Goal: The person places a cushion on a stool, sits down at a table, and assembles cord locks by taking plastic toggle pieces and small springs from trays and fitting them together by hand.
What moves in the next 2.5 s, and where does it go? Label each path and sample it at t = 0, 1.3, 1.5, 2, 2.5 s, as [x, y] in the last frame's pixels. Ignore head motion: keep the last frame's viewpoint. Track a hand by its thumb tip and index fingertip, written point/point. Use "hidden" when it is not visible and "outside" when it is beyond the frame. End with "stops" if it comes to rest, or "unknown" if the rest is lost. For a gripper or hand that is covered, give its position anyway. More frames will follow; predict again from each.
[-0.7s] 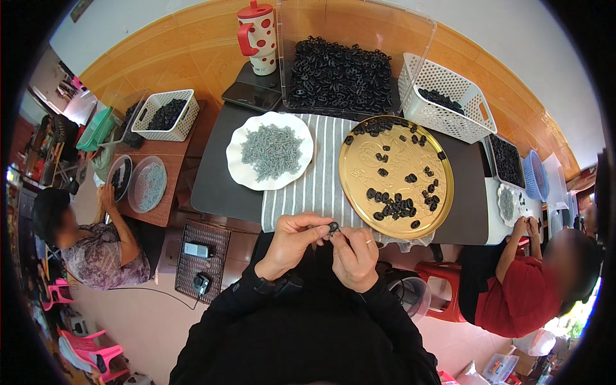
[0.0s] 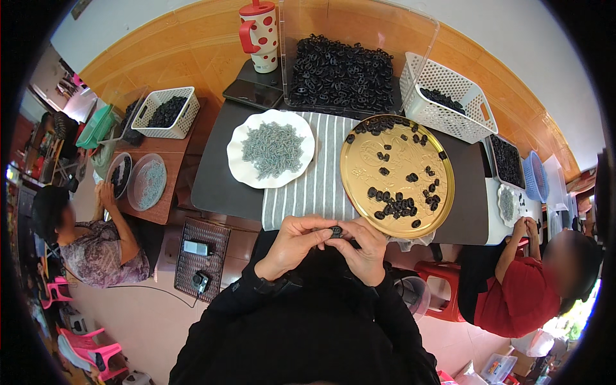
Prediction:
right hand: [331, 239]/[342, 225] [334, 241]/[342, 223] [334, 240]/[342, 222] [341, 236]/[347, 220] [344, 236]/[352, 218]

